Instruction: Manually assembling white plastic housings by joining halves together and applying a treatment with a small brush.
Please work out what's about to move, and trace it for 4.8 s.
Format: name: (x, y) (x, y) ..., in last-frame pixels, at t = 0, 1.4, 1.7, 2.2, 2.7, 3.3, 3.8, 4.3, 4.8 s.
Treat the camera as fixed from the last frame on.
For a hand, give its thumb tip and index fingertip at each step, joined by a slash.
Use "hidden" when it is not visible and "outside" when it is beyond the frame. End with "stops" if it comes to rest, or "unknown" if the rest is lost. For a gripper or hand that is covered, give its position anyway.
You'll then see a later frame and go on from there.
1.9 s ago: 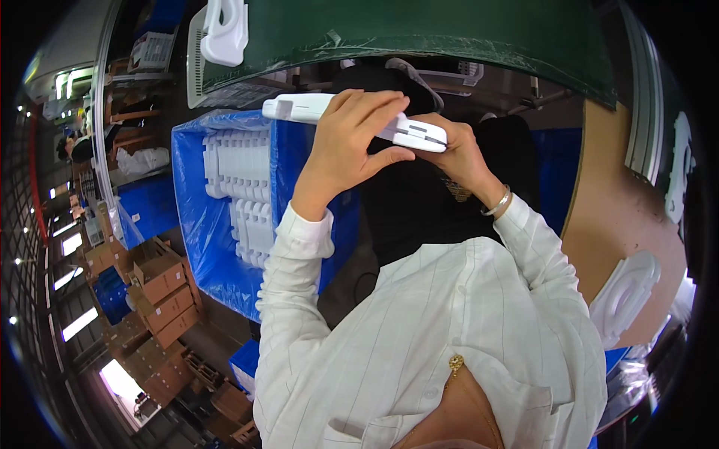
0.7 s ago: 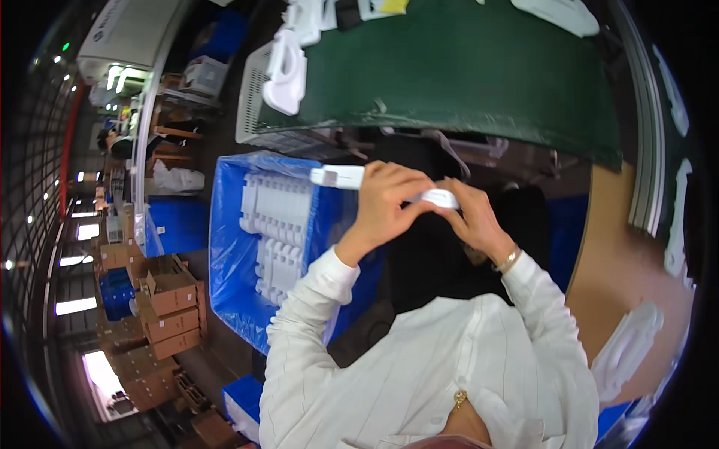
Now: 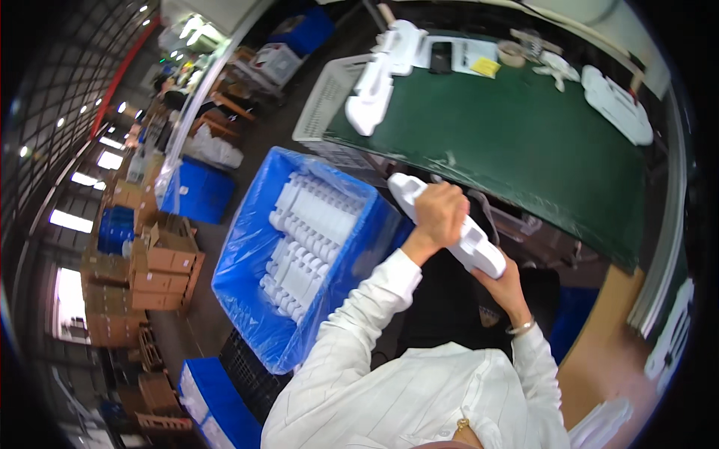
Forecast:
assembled white plastic housing: (449, 226) (432, 131) (392, 94) (376, 94) (375, 92) (388, 88) (388, 95) stops
pair of white housing halves: hidden hidden hidden (671, 327) (668, 342) hidden hidden (596, 183) (595, 183)
left hand: (466, 204)/(459, 211) (415, 175)/(404, 166) (385, 118)/(371, 113) (368, 111)/(349, 112) (371, 108)/(348, 100) (398, 121)/(367, 109) (416, 135)/(394, 122) (464, 195)/(460, 175) (478, 208)/(480, 204)
right hand: (475, 272)/(481, 243) (482, 220)/(481, 207) (494, 252)/(493, 243) (499, 256)/(498, 246) (653, 338)/(668, 344) unknown

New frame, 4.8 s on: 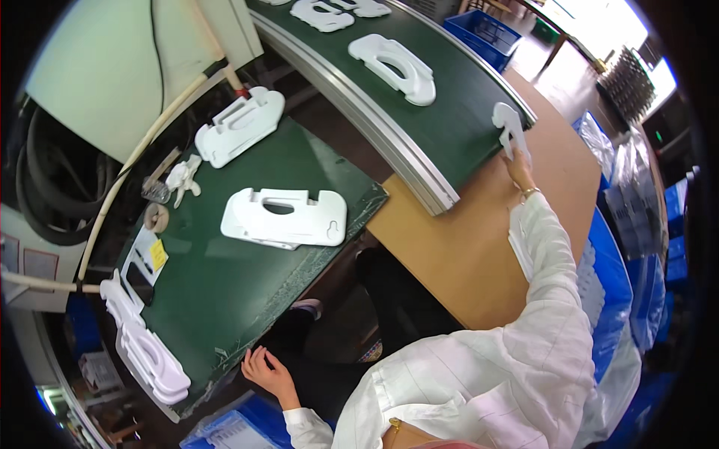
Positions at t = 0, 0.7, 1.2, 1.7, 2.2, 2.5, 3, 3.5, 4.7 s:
white ribbed housing half: (393, 67) (344, 66) (310, 68) (313, 387) (313, 386) (268, 405) (273, 415) (257, 418) (275, 415)
white notched housing half: (511, 129) (426, 104) (276, 91) (296, 414) (293, 386) (269, 403) (269, 426) (251, 427) (266, 428)
left hand: (266, 354)/(262, 351) (271, 372)/(265, 370) (263, 371)/(250, 370) (311, 411)/(299, 407) (315, 412)/(303, 415) (272, 425)/(268, 423) (270, 419)/(266, 414) (284, 425)/(264, 430) (271, 436)/(259, 414)

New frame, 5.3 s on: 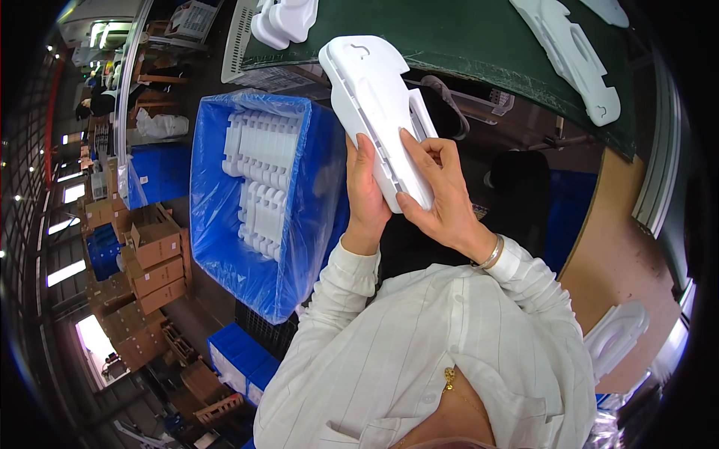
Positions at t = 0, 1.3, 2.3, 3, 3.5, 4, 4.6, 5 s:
white ribbed housing half: (362, 132) (371, 129) (373, 84) (378, 136) (398, 129) (411, 134) (406, 129) (404, 128)
white notched housing half: (382, 121) (389, 119) (375, 78) (381, 125) (401, 117) (414, 123) (408, 117) (407, 118)
left hand: (354, 135)/(366, 110) (356, 121)/(379, 101) (379, 110)/(354, 93) (291, 142)/(313, 110) (323, 114)/(334, 104) (341, 109)/(348, 112) (285, 95)/(318, 96) (281, 84)/(323, 96)
right hand: (401, 200)/(407, 135) (403, 191)/(410, 129) (441, 145)/(416, 142) (424, 167)/(435, 138) (437, 157)/(444, 140) (449, 153)/(454, 134) (446, 161)/(447, 140) (449, 148)/(445, 133)

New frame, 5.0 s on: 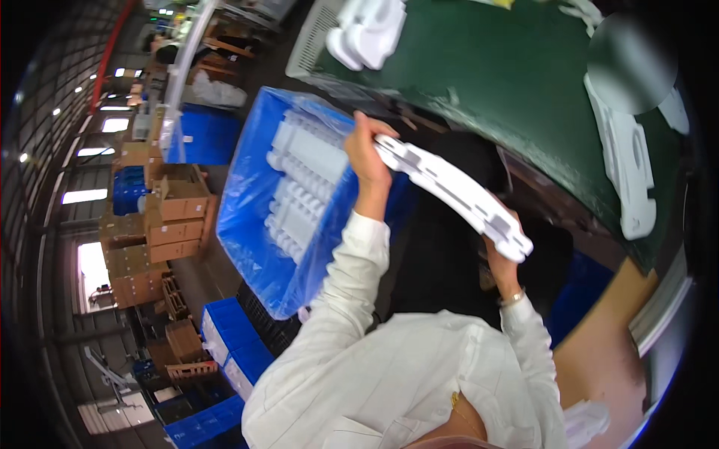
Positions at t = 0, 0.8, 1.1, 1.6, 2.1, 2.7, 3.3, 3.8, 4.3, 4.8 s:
white ribbed housing half: (453, 196) (459, 196) (456, 196) (462, 200) (461, 188) (460, 197) (465, 178) (462, 181) (465, 175) (468, 185)
white notched housing half: (458, 187) (465, 186) (462, 186) (468, 190) (467, 177) (466, 187) (470, 165) (467, 170) (470, 165) (472, 172)
left hand: (351, 118)/(388, 141) (368, 113)/(391, 141) (359, 120)/(390, 143) (362, 123)/(393, 146) (337, 118)/(387, 136) (360, 112)/(393, 140) (403, 121)/(420, 129) (439, 135)/(438, 148) (439, 167)/(438, 140) (434, 178)/(430, 151)
right hand: (487, 224)/(488, 209) (483, 223)/(491, 204) (484, 221)/(490, 202) (488, 227)/(498, 213) (490, 219)/(497, 203) (484, 226)/(496, 204) (488, 214)/(496, 199) (487, 215)/(498, 199) (488, 204)/(494, 192) (510, 219)/(551, 174)

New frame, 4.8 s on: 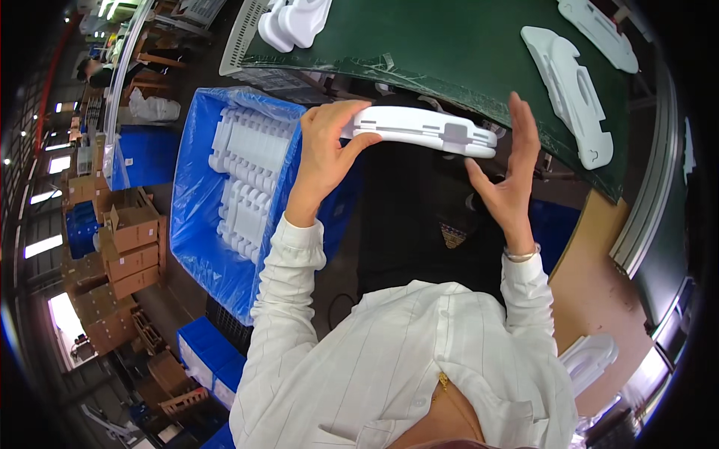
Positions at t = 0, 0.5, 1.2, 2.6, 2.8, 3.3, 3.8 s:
white ribbed housing half: (410, 134) (405, 130) (392, 127) (367, 130) (365, 126) (368, 123) (358, 123)
white notched housing half: (411, 120) (407, 118) (392, 112) (367, 120) (364, 118) (368, 112) (358, 115)
left hand: (373, 133)/(364, 107) (366, 138)/(363, 111) (360, 133)/(353, 104) (409, 131)/(407, 104) (409, 127)/(407, 102) (370, 131)/(362, 99) (374, 132)/(368, 104)
right hand: (462, 157)/(494, 103) (383, 136)/(380, 106) (432, 131)/(430, 96) (425, 134)/(421, 105) (423, 129)/(420, 107) (424, 130)/(426, 101) (394, 129)/(389, 102)

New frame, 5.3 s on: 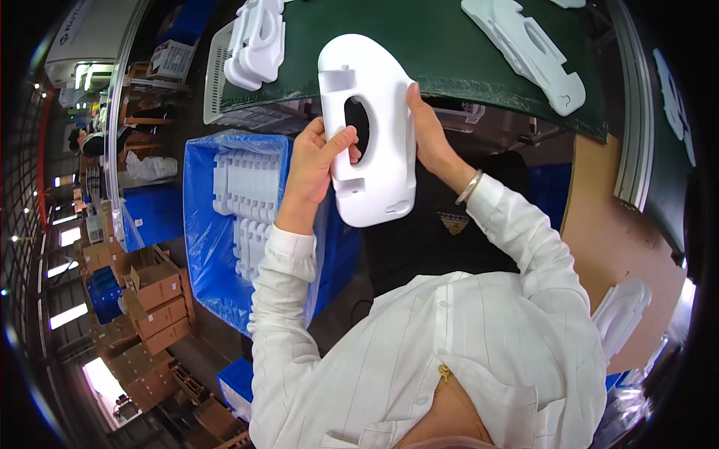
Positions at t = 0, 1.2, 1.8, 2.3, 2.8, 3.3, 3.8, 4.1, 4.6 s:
white ribbed housing half: (368, 130) (469, 151) (577, 241) (654, 344) (621, 329) (650, 316) (650, 316) hidden hidden
white notched housing half: (368, 130) (469, 151) (577, 241) (654, 344) (621, 329) (650, 316) (650, 316) hidden hidden
pair of white housing halves: (526, 52) (526, 52) (526, 52) (526, 52) (526, 52) (526, 52) (520, 46) (490, 126) (456, 177)
left hand: (349, 128)/(347, 125) (370, 90)/(407, 123) (484, 109)/(506, 149) (612, 290)/(605, 305) (564, 243)/(562, 252) (529, 170)/(533, 178) (475, 108)/(471, 98) (461, 118)/(468, 104) (401, 185)/(402, 171)
right hand: (411, 83)/(383, 90) (495, 137)/(478, 156) (549, 253)/(576, 233) (614, 373)/(631, 372) (608, 360)/(616, 355) (644, 240)/(657, 223) (520, 79)/(528, 35) (511, 175)/(494, 112) (480, 175)/(469, 146)

